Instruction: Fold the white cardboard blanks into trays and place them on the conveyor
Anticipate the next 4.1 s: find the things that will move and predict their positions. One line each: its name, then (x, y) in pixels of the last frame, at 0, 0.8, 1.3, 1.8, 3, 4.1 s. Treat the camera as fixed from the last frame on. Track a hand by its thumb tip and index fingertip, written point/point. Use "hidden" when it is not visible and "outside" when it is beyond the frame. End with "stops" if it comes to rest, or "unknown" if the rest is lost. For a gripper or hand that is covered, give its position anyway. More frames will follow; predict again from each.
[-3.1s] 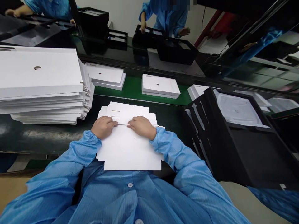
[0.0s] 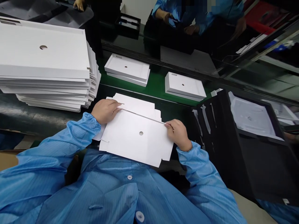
white cardboard tray blank: (140, 133) (137, 125) (133, 131) (132, 132) (132, 131) (132, 129)
left hand: (120, 109)/(120, 106) (128, 103)/(130, 99) (124, 107)/(126, 105) (133, 122)/(132, 111) (131, 109)/(133, 105) (130, 107)/(130, 106)
right hand: (168, 124)/(165, 126) (160, 121)/(159, 120) (150, 112)/(148, 108) (141, 121)/(142, 115) (137, 110)/(137, 106) (147, 111)/(145, 109)

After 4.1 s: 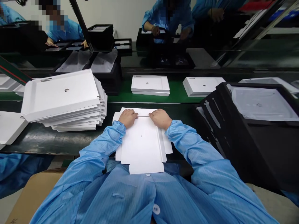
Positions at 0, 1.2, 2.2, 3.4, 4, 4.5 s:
white cardboard tray blank: (143, 136) (145, 135) (148, 127) (145, 137) (143, 137) (142, 138)
left hand: (137, 116)/(137, 115) (138, 114)/(140, 114) (132, 123)/(132, 115) (134, 134)/(131, 133) (140, 132)/(140, 128) (140, 129)/(140, 129)
right hand: (153, 117)/(151, 115) (156, 115)/(154, 116) (173, 118)/(175, 121) (156, 130)/(157, 128) (151, 127)/(151, 129) (151, 128)/(150, 128)

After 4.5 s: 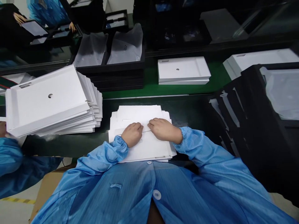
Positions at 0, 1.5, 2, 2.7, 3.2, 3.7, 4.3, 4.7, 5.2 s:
left hand: (140, 130)/(141, 130) (143, 124)/(143, 118) (143, 125)/(143, 121) (142, 125)/(144, 120) (142, 126)/(144, 122) (130, 128)/(131, 120) (133, 129)/(132, 120) (131, 126)/(132, 122) (129, 122)/(133, 121)
right hand: (153, 128)/(151, 128) (147, 124)/(147, 119) (150, 125)/(150, 120) (154, 123)/(154, 122) (156, 124)/(157, 124) (144, 130)/(142, 123) (137, 129)/(135, 122) stops

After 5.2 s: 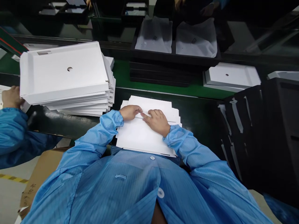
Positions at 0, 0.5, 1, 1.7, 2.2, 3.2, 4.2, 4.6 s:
white cardboard tray blank: (145, 131) (146, 131) (147, 132) (150, 134) (145, 132) (148, 133) (151, 134) (152, 135)
left hand: (138, 111)/(142, 111) (137, 119)/(140, 114) (137, 118)/(140, 114) (136, 117)/(139, 116) (130, 114)/(134, 114) (129, 115)/(129, 115) (136, 115)/(135, 115) (135, 116)/(136, 117)
right hand: (144, 120)/(141, 114) (144, 119)/(141, 114) (143, 119)/(141, 114) (146, 118)/(145, 119) (168, 119)/(167, 119) (172, 120)/(171, 122) (160, 119)/(160, 121) (167, 121)/(167, 123)

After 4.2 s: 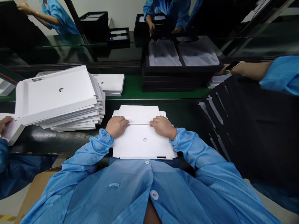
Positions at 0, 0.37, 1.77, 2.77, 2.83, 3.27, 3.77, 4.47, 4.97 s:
white cardboard tray blank: (145, 139) (146, 141) (140, 139) (144, 125) (141, 128) (143, 128) (146, 133) stops
left hand: (128, 123)/(127, 123) (128, 124)/(129, 126) (133, 124)/(133, 123) (127, 106)/(128, 95) (130, 105)/(131, 95) (133, 107)/(132, 98) (135, 113)/(139, 105) (131, 110)/(135, 104) (132, 113)/(136, 109)
right hand: (151, 124)/(152, 126) (157, 125)/(158, 127) (158, 126)/(158, 124) (167, 138)/(167, 140) (164, 142)/(165, 146) (159, 133)/(158, 132) (150, 111)/(147, 101) (155, 113)/(150, 103) (155, 113)/(154, 113)

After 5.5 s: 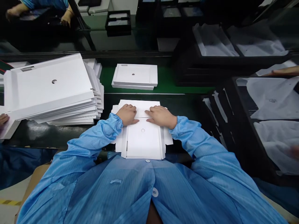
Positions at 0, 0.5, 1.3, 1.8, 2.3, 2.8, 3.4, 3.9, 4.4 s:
left hand: (138, 120)/(135, 115) (135, 114)/(140, 113) (138, 110)/(138, 105) (138, 109)/(138, 106) (138, 110)/(140, 104) (138, 111)/(139, 105) (137, 110)/(139, 105) (136, 108)/(136, 108) (133, 111)/(136, 109)
right hand: (148, 120)/(147, 113) (149, 112)/(147, 114) (146, 111)/(147, 107) (147, 110)/(147, 107) (147, 110)/(144, 103) (147, 111)/(143, 105) (147, 111)/(143, 105) (150, 110)/(145, 106) (155, 110)/(154, 108)

